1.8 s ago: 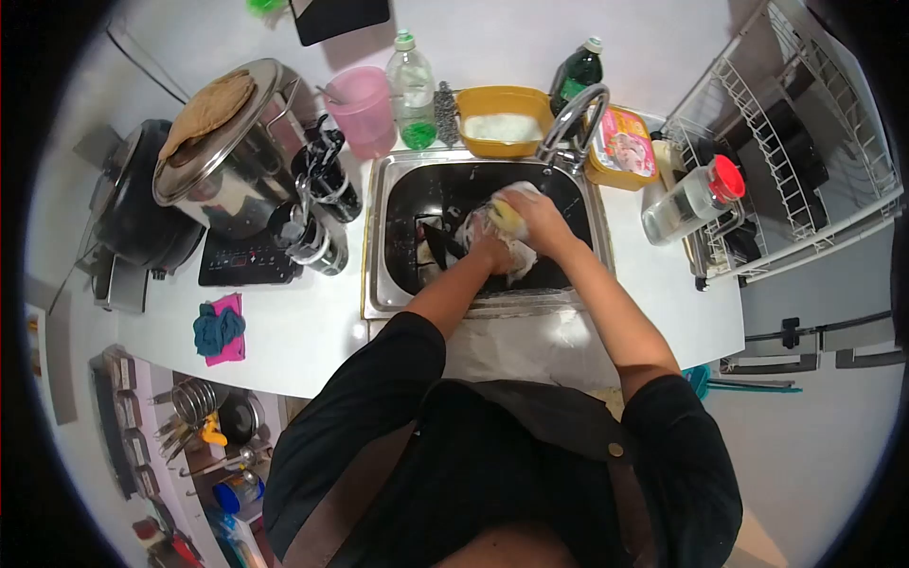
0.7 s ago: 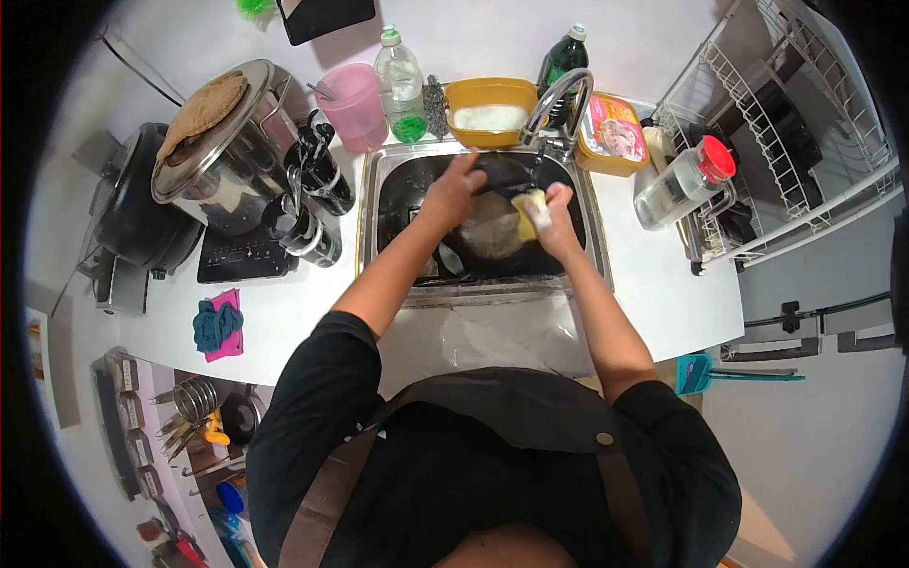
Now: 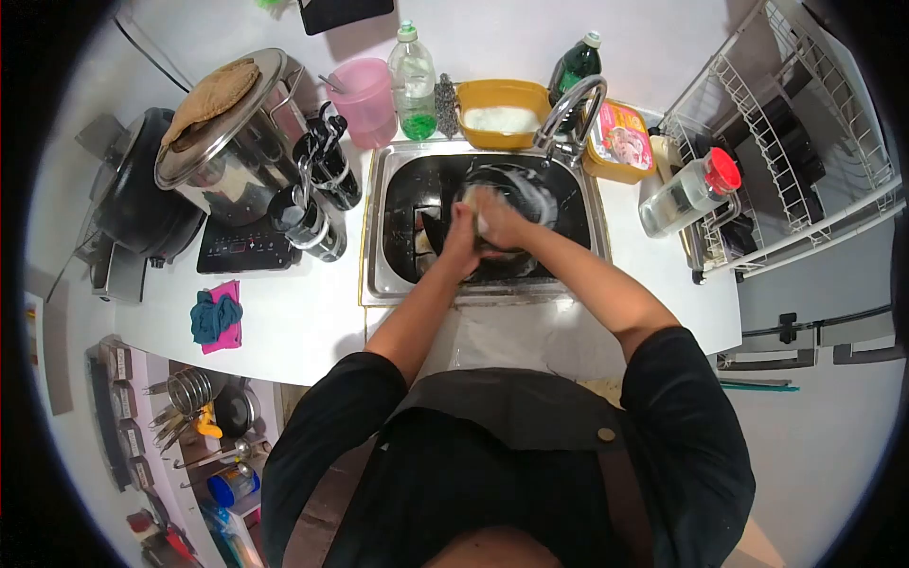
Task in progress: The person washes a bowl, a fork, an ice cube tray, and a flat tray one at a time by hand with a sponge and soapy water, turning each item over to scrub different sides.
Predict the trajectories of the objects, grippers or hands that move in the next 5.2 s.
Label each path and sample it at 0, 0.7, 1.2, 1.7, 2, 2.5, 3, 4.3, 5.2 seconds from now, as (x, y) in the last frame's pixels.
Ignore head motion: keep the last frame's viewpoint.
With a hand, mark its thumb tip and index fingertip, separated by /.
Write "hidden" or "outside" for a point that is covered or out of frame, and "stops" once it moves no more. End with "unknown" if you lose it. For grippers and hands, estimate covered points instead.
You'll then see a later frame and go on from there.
yellow and green sponge: (483, 210) (477, 202) (490, 223) (505, 191) (497, 203) (493, 213) (514, 204) (483, 171) (690, 247)
round black bowl: (508, 207) (512, 207) (478, 205) (490, 216) (472, 200) (501, 199) (482, 205) (488, 229) (639, 268)
left hand: (463, 198)/(470, 196) (449, 200)/(483, 187) (449, 205)/(440, 187) (455, 206)/(461, 201) (437, 190)/(465, 183) (449, 187)/(471, 188) (454, 189)/(460, 186) (453, 204)/(462, 206) (620, 303)/(621, 301)
right hand: (480, 218)/(476, 198) (460, 207)/(473, 202) (478, 234)/(474, 204) (492, 207)/(492, 182) (486, 226)/(485, 197) (456, 236)/(460, 204) (498, 205)/(504, 185) (468, 177)/(467, 167) (683, 232)/(689, 225)

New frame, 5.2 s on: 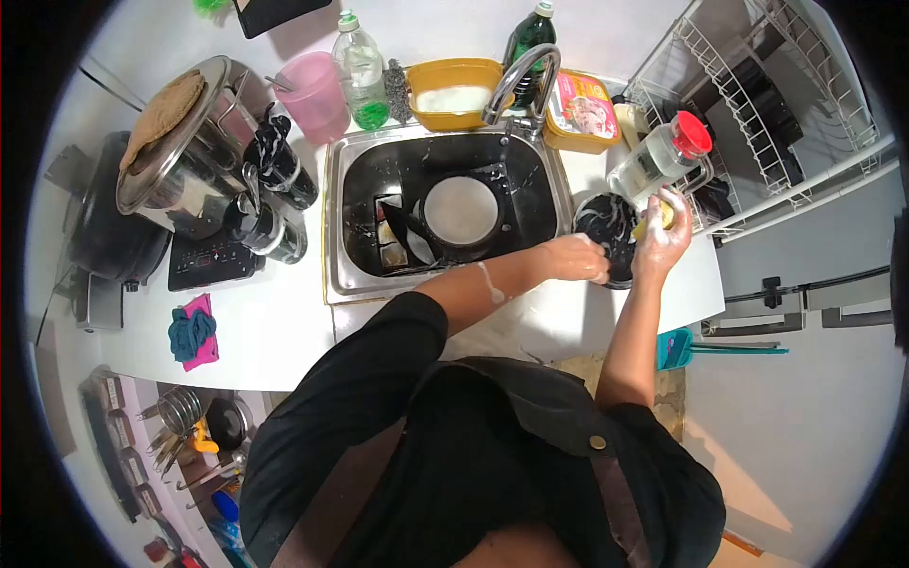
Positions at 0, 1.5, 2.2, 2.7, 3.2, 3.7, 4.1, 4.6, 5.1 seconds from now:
yellow and green sponge: (660, 216) (480, 132) (466, 94) (425, 194) (468, 162) (452, 164) (468, 187) (450, 191) (479, 189)
round black bowl: (460, 213) (458, 189) (440, 191) (451, 182) (445, 183) (475, 190) (445, 180) (454, 165) (446, 181)
left hand: (591, 278)/(592, 276) (432, 211)/(430, 203) (418, 209)/(403, 185) (395, 178)/(417, 178) (405, 177)/(411, 169) (432, 183)/(433, 173) (412, 173)/(412, 165) (401, 179)/(422, 159) (397, 168)/(424, 162)
right hand: (652, 201)/(658, 193) (469, 140)/(481, 119) (454, 82)/(458, 76) (437, 204)/(431, 180) (462, 175)/(459, 155) (443, 177)/(451, 157) (449, 196)/(446, 174) (440, 209)/(440, 171) (462, 185)/(469, 167)

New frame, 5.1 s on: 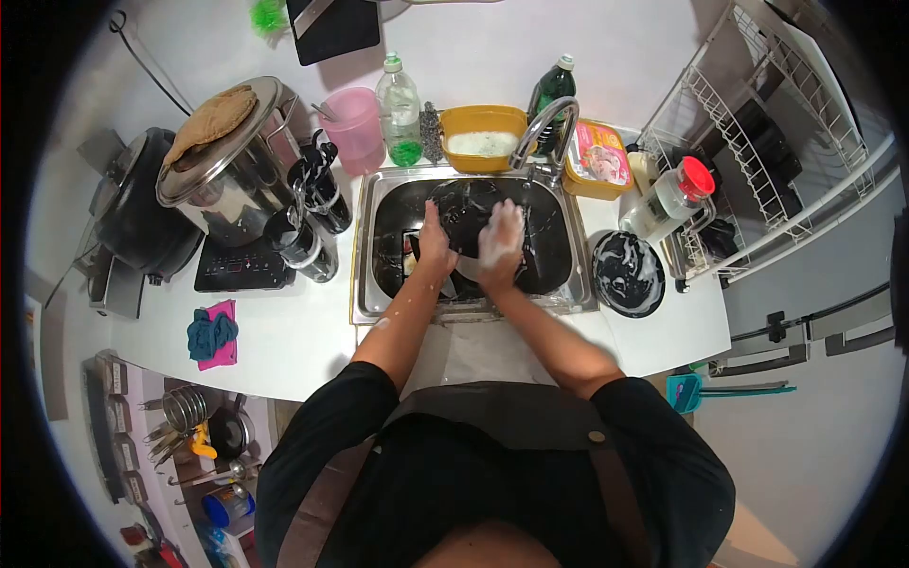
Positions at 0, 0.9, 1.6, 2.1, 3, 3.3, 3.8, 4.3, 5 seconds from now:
yellow and green sponge: (503, 227) (481, 206) (503, 245) (515, 268) (519, 279) (523, 270) (464, 228) (499, 211) (497, 224)
round black bowl: (473, 219) (464, 226) (576, 230) (630, 269) stops
round black bowl: hidden hidden (482, 246) (482, 246) (488, 248) (493, 212) (487, 225) (470, 222) (478, 241)
left hand: (429, 203)/(453, 200) (431, 208)/(443, 207) (573, 279)/(565, 269) (612, 297)/(615, 296) (462, 229)/(461, 224) (473, 217)/(482, 205) (453, 223)/(451, 217) (435, 213)/(447, 207) (459, 249)/(450, 210)
right hand: (487, 223)/(494, 206) (478, 192)/(482, 186) (511, 262)/(515, 251) (501, 265)/(506, 261) (515, 264)/(517, 261) (521, 251)/(532, 251) (470, 246)/(466, 235) (486, 229)/(484, 204) (493, 248)/(481, 246)

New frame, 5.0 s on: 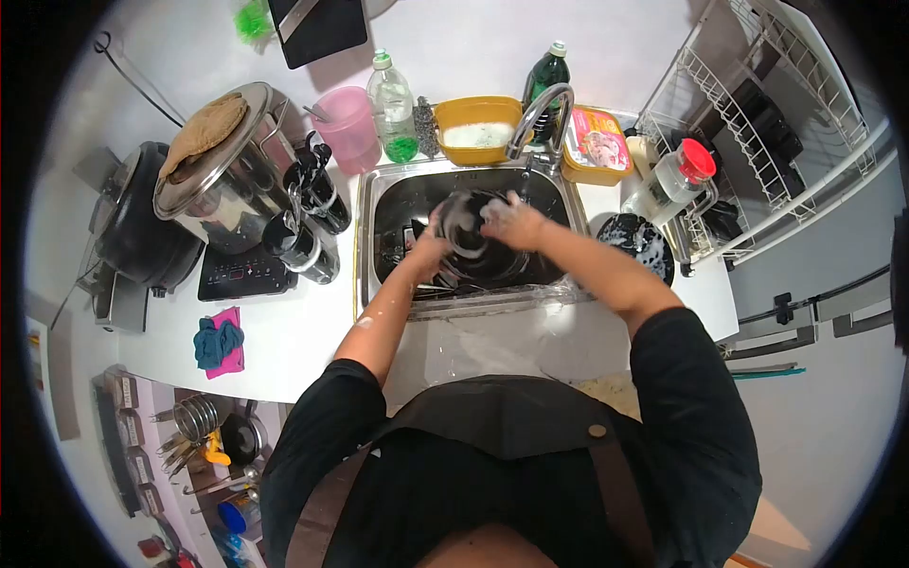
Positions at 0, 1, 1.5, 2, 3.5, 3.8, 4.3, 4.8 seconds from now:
yellow and green sponge: (497, 216) (465, 236) (528, 208) (477, 173) hidden hidden (536, 269) (534, 146)
round black bowl: (479, 234) (480, 209) (481, 204) (484, 226) (638, 251) stops
round black bowl: hidden hidden hidden hidden (486, 243) (486, 243) (490, 246) (474, 203)
left hand: (459, 243)/(449, 204) (438, 211)/(448, 197) (429, 198)/(452, 190) (435, 204)/(452, 200) (625, 284)/(623, 280) (595, 266)/(613, 259) (476, 236)/(466, 234) (446, 212)/(452, 196)
right hand: (494, 241)/(482, 238) (463, 252)/(464, 221) (521, 199)/(525, 197) (466, 173)/(470, 171) (487, 262)/(487, 260) (512, 256)/(517, 253) (524, 254)/(530, 251) (524, 138)/(533, 136)

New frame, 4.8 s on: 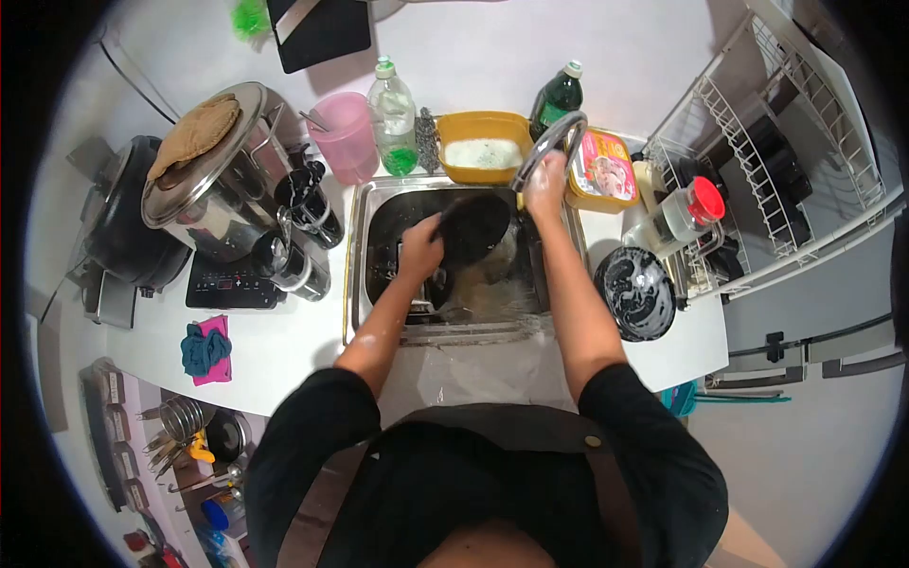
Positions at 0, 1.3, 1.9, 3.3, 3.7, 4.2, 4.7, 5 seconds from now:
yellow and green sponge: (540, 173) (489, 227) (454, 248) (534, 230) (462, 215) (475, 225) (505, 227) (510, 209)
round black bowl: (473, 230) (456, 237) (487, 248) (471, 243) (487, 265) (466, 234) (465, 244) (472, 245)
left hand: (444, 237)/(450, 221) (426, 231)/(431, 218) (432, 237)/(466, 232) (421, 236)/(450, 229) (452, 235)/(465, 231) (444, 225)/(448, 222) (436, 223)/(442, 223) (427, 225)/(441, 222)
right hand: (531, 164)/(541, 161) (469, 240)/(469, 228) (449, 238)/(457, 231) (511, 227)/(519, 219) (447, 223)/(449, 211) (457, 235)/(457, 212) (494, 213)/(493, 209) (501, 197)/(501, 195)

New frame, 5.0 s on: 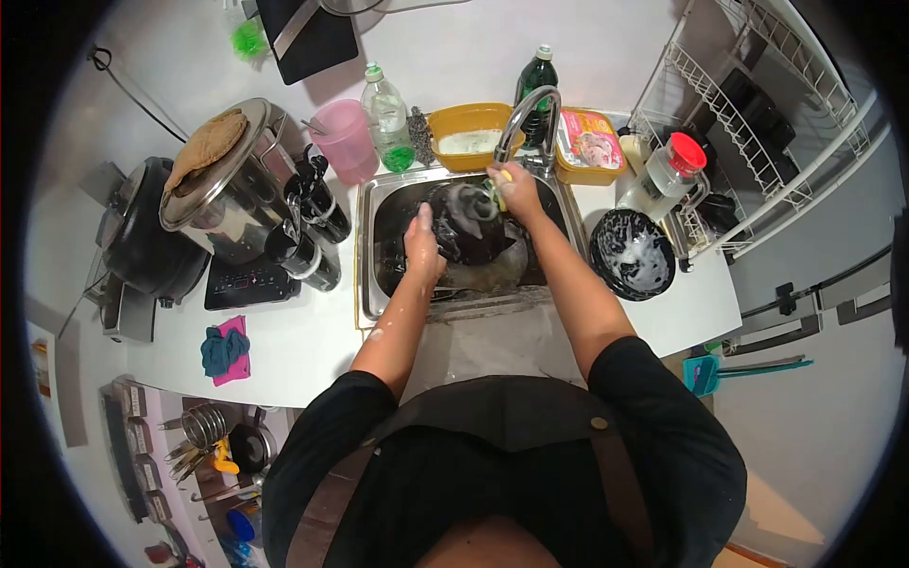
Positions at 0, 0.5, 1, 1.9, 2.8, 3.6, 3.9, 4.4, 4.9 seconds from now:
yellow and green sponge: (500, 185) (502, 238) (501, 202) (499, 135) (470, 232) (471, 223) (469, 228) (465, 217) (473, 247)
round black bowl: (470, 224) (449, 219) (644, 241) (635, 251) stops
black boat-shaped dish: hidden hidden (470, 247) (495, 252) (473, 222) (468, 213) (465, 238) (469, 216) (470, 221)
left hand: (424, 207)/(438, 205) (440, 215)/(442, 213) (632, 280)/(630, 275) (467, 254)/(469, 246) (457, 239)/(460, 230) (448, 221)/(461, 211) (454, 217)/(471, 223) (450, 208)/(470, 212) (460, 227)/(472, 226)
right hand: (490, 174)/(490, 173) (501, 246)/(496, 235) (507, 279)/(511, 271) (505, 143)/(513, 129) (462, 241)/(467, 229) (459, 232)/(463, 224) (462, 228)/(465, 217) (458, 225)/(459, 210) (473, 271)/(470, 229)

